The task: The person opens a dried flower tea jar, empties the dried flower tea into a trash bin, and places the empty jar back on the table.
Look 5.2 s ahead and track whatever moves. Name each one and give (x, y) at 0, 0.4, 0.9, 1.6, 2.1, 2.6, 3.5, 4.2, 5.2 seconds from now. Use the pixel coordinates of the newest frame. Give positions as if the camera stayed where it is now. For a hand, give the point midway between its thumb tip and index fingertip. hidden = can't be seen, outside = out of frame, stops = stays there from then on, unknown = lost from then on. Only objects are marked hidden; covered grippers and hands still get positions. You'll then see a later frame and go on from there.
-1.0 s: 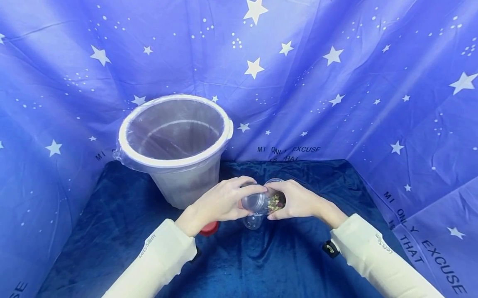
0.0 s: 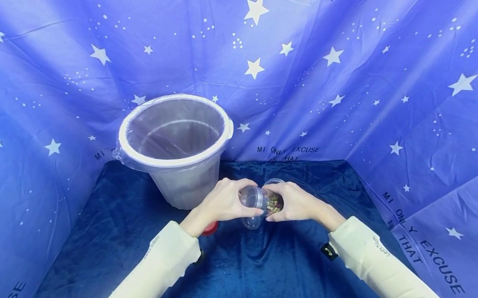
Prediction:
left hand: (266, 200) (264, 196) (258, 192) (264, 187) (267, 196) (265, 199) (266, 199) (260, 199) (267, 199)
right hand: (269, 206) (269, 204) (268, 198) (272, 198) (277, 200) stops

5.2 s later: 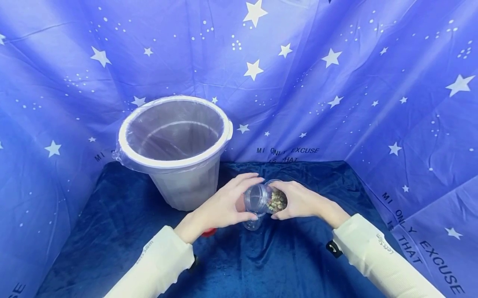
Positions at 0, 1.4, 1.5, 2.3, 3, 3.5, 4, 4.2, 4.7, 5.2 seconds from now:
clear plastic tea jar: (270, 199) (271, 200) (271, 199) (274, 198) (280, 191) (280, 183) (283, 177) (283, 176) (283, 179) (284, 181)
clear plastic lid: (256, 199) (255, 198) (255, 196) (245, 188) (236, 199) (229, 202) (227, 212) (229, 219) (232, 228) (231, 229)
dried flower tea: (278, 200) (279, 202) (279, 201) (282, 199) (288, 194) (287, 188) (289, 183) (289, 183) (289, 185) (290, 187)
left hand: (267, 199) (267, 199) (265, 195) (258, 185) (249, 193) (241, 200) (239, 212) (241, 219) (244, 229) (243, 229)
right hand: (274, 204) (275, 205) (275, 204) (279, 203) (285, 196) (286, 191) (288, 186) (288, 186) (288, 188) (290, 190)

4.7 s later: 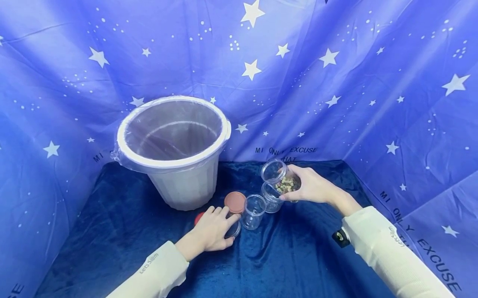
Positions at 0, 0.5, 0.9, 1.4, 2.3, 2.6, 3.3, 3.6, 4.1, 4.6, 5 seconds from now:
left hand: (243, 228) (242, 228) (242, 231) (237, 232) (238, 231) (238, 230) (238, 231) (238, 231) (238, 229) (238, 219) (241, 209)

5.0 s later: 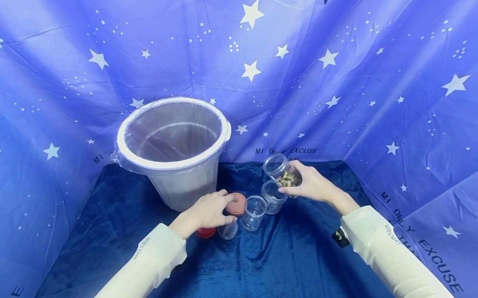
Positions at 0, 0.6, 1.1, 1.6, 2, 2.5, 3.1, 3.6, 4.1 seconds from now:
clear plastic tea jar: (283, 172) (281, 166) (280, 163) (276, 157) (274, 155) (273, 152) (270, 149) (265, 149) (265, 145)
dried flower tea: (289, 179) (286, 173) (283, 170) (279, 165) (277, 163) (277, 159) (274, 157) (270, 156) (269, 153)
left hand: (241, 210) (244, 194) (246, 181) (242, 161) (218, 138) (167, 114) (131, 113) (133, 134) (125, 136)
right hand: (288, 180) (286, 175) (284, 169) (283, 165) (281, 162) (280, 159) (277, 156) (273, 157) (271, 151)

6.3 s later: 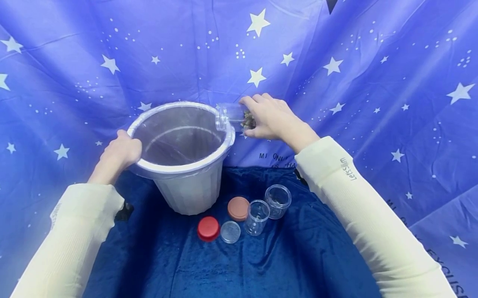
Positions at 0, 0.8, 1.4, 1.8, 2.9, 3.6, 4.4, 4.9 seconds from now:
clear plastic tea jar: (236, 118) (228, 123) (224, 125) (223, 125) (226, 124) (233, 123) (228, 122) (223, 124)
dried flower tea: (248, 121) (233, 128) (226, 130) (226, 130) (226, 129) (233, 130) (230, 127) (225, 130)
right hand: (248, 118) (241, 120) (237, 120) (237, 119) (239, 118) (250, 122) (248, 112) (241, 114)

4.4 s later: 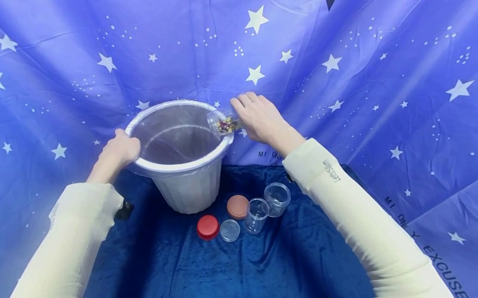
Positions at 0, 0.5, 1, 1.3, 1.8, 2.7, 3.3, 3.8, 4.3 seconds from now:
clear plastic tea jar: (226, 121) (222, 122) (219, 124) (220, 123) (224, 122) (223, 121) (218, 124) (214, 126) (208, 135)
dried flower tea: (229, 125) (224, 128) (216, 135) (220, 132) (220, 132) (220, 131) (219, 132) (218, 134) hidden
right hand: (247, 110) (240, 112) (236, 112) (239, 112) (245, 115) (243, 111) (235, 112) (226, 114) (213, 121)

